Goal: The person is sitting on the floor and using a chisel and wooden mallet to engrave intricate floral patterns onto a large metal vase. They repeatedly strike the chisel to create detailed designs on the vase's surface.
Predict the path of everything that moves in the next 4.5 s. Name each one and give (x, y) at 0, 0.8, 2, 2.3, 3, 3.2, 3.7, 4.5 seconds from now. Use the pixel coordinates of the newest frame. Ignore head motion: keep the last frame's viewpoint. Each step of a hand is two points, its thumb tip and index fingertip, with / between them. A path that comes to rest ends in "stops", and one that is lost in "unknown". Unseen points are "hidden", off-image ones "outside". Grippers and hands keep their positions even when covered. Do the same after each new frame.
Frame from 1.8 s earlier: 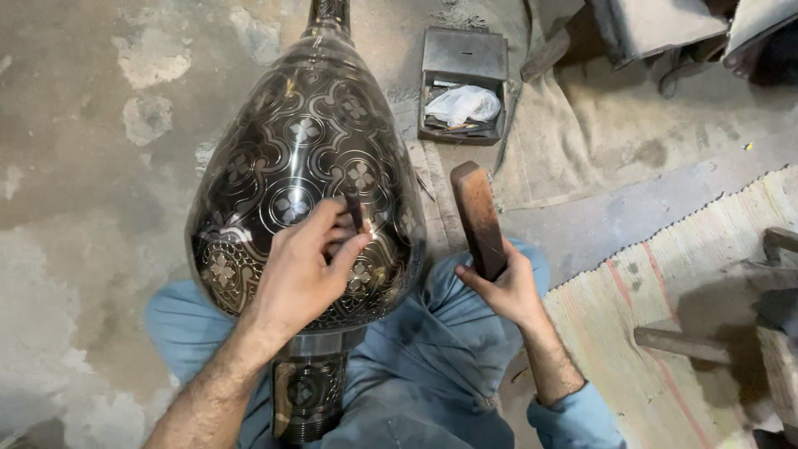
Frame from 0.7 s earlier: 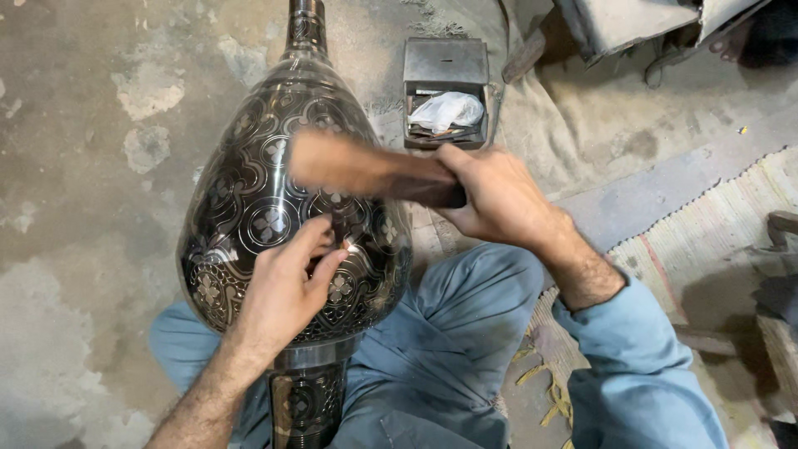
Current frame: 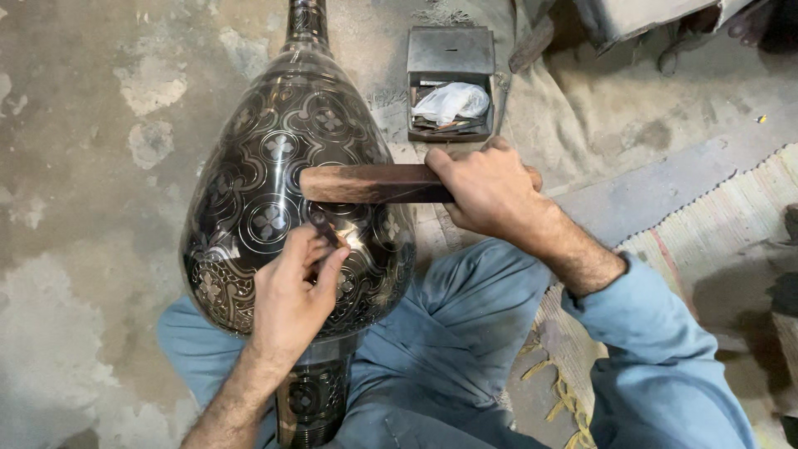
wooden mallet stick: (399, 183) (425, 166) (506, 293) (445, 254) (509, 153) (447, 182) (449, 133) (397, 186)
dark-handled engraving chisel: (327, 229) (367, 223) (412, 276) (389, 233) (373, 226) (374, 226) (361, 227) (342, 234)
left hand: (344, 252)/(323, 231) (359, 250)/(360, 213) (377, 285)/(417, 272) (373, 260)/(393, 224) (365, 254)/(371, 212) (367, 252)/(374, 212) (356, 255)/(355, 220) (353, 257)/(337, 226)
right hand: (454, 192)/(442, 165) (438, 208)/(448, 181) (442, 279)/(458, 276) (429, 289)/(444, 257) (459, 210)/(473, 194) (452, 216)/(465, 195) (448, 201)/(459, 171) (446, 200)/(441, 173)

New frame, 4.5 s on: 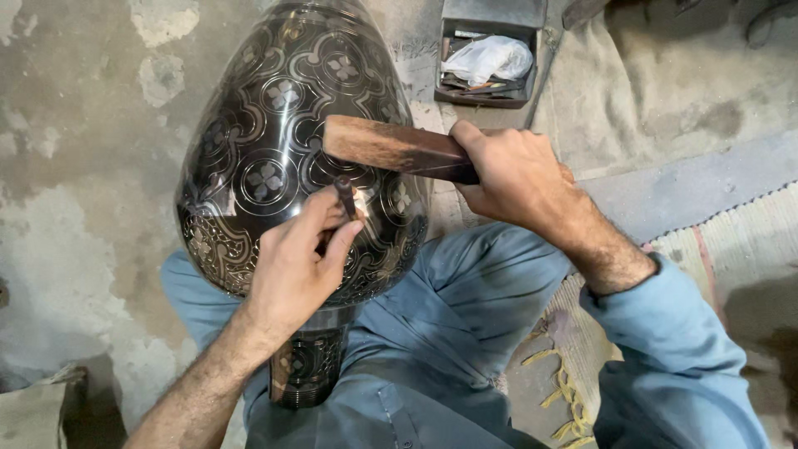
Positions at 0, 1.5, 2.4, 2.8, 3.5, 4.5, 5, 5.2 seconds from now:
wooden mallet stick: (415, 152) (532, 230) (448, 225) (487, 185) (432, 161) (429, 174) (498, 173) (509, 196)
dark-handled engraving chisel: (348, 201) (418, 228) (401, 203) (398, 202) (350, 211) (358, 216) (392, 206) (406, 216)
left hand: (358, 227)/(343, 191) (396, 247)/(428, 223) (381, 232)/(403, 196) (377, 230)/(397, 190) (353, 239)/(346, 204) (359, 235)/(353, 205) (371, 233)/(388, 195) (381, 237)/(406, 203)
right hand: (467, 173)/(465, 141) (459, 234)/(475, 232) (441, 244)/(461, 223) (475, 213)/(497, 208) (481, 192)/(486, 149) (466, 189)/(473, 150) (470, 210)/(486, 184) (462, 235)/(483, 224)

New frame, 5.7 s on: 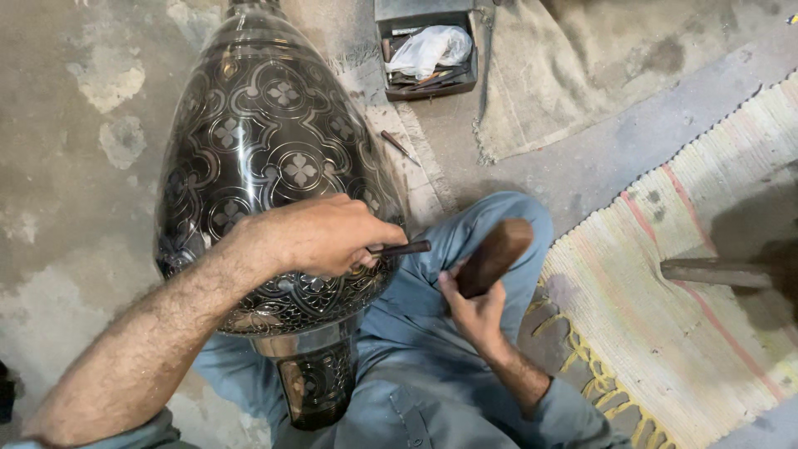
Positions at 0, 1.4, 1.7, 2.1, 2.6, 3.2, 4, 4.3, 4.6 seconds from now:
wooden mallet stick: (490, 261) (433, 172) (407, 188) (396, 182) (448, 123) (454, 185) (488, 265) (435, 240) (406, 221)
dark-handled engraving chisel: (401, 249) (350, 232) (325, 250) (343, 245) (348, 227) (381, 225) (405, 261) (375, 190) (307, 214)
left hand: (373, 267)/(401, 247) (348, 252)/(342, 218) (337, 266)/(322, 238) (346, 263)/(334, 238) (346, 252)/(338, 219) (365, 255)/(377, 218) (371, 275)/(403, 260) (365, 224)/(380, 195) (320, 233)/(300, 221)
right hand: (432, 264)/(450, 258) (449, 202)/(457, 171) (454, 200)/(434, 166) (438, 205)/(437, 172) (423, 200)/(438, 173) (438, 213)/(450, 194) (430, 257)/(447, 252) (416, 275)/(430, 254) (421, 253)/(434, 227)

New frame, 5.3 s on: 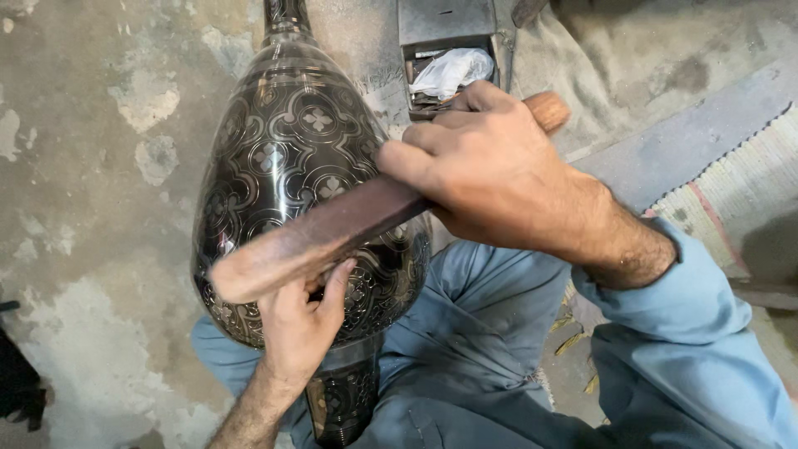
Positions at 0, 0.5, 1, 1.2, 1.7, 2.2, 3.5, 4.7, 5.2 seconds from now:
wooden mallet stick: (374, 207) (379, 207) (353, 155) (383, 142) (446, 158) (445, 193) (493, 231) (457, 220) (499, 256)
dark-handled engraving chisel: hidden hidden (338, 233) (354, 219) (377, 219) (399, 222) (407, 231) (390, 207) (425, 250)
left hand: (346, 268)/(329, 249) (342, 264)/(326, 249) (350, 254)/(335, 236) (358, 247)/(345, 211) (370, 248)/(370, 210) (376, 249)/(396, 214) (380, 254)/(410, 233) (382, 242)/(399, 212) (394, 268)/(418, 253)
right hand: (416, 196)/(397, 163) (425, 193)/(396, 168) (420, 181)/(422, 142) (434, 183)/(439, 147) (447, 200)/(467, 178) (449, 221)/(459, 195) (447, 249)/(464, 237) (450, 260)/(466, 233) (447, 268)/(462, 257)

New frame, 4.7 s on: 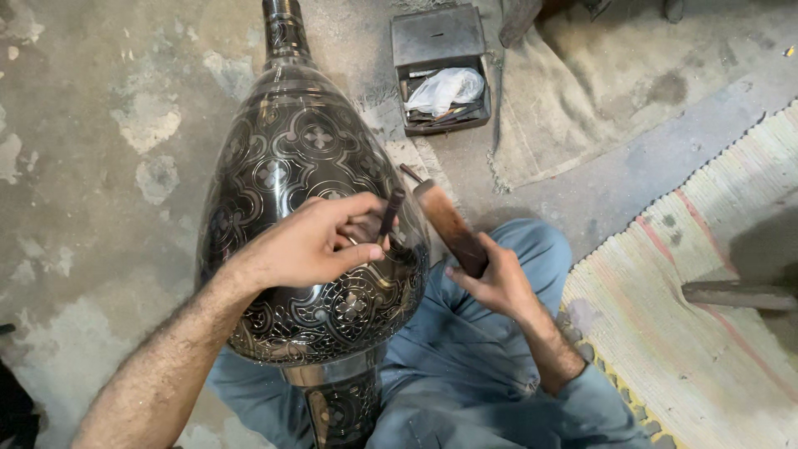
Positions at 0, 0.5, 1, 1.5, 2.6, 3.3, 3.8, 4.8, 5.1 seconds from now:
wooden mallet stick: (454, 231) (496, 265) (494, 263) (466, 240) (461, 188) (491, 295) (450, 288) (444, 276) (457, 222)
dark-handled engraving chisel: (389, 218) (424, 260) (423, 261) (409, 244) (398, 232) (426, 282) (427, 281) (413, 246) (396, 243)
left hand: (382, 253)/(398, 223) (393, 278)/(417, 263) (393, 279)/(421, 263) (387, 264)/(410, 237) (379, 262)/(390, 231) (391, 294)/(423, 281) (391, 294)/(424, 281) (396, 272)/(413, 237) (388, 268)/(390, 237)
right hand: (448, 270)/(463, 244) (446, 278)/(460, 266) (451, 274)/(468, 267) (454, 265)/(469, 246) (456, 228)/(465, 204) (451, 289)/(470, 285) (419, 313)/(439, 286) (431, 307)/(447, 284) (449, 254)/(466, 232)

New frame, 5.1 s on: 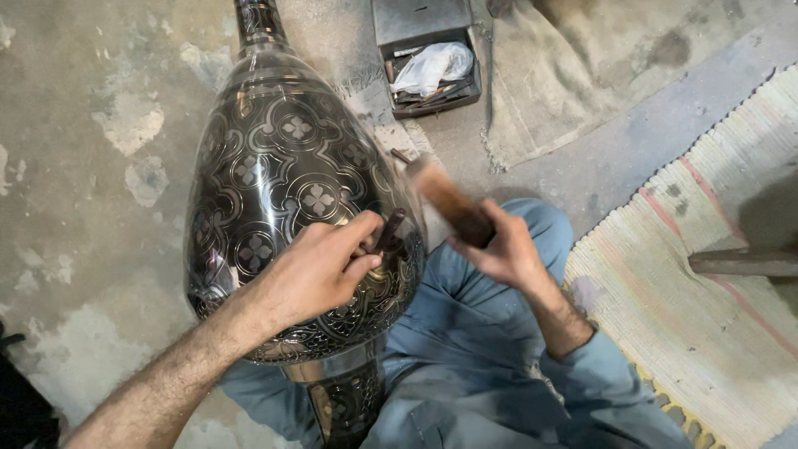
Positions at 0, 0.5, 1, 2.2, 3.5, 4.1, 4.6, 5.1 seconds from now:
wooden mallet stick: (453, 206) (477, 209) (484, 281) (507, 293) (496, 198) (498, 302) (438, 296) (469, 288)
dark-handled engraving chisel: (388, 233) (407, 236) (424, 272) (427, 276) (405, 242) (423, 285) stops
left hand: (381, 259)/(381, 227) (386, 262)/(406, 232) (389, 286)/(421, 270) (394, 290)/(425, 273) (389, 265)/(404, 235) (388, 296)/(420, 283) (394, 293)/(424, 276) (392, 292)/(421, 273)
right hand: (446, 240)/(462, 216) (452, 239)/(472, 223) (441, 287)/(460, 272) (440, 296)/(461, 278) (448, 241)/(466, 223) (435, 300)/(455, 292) (411, 311)/(428, 286) (435, 293)/(452, 280)

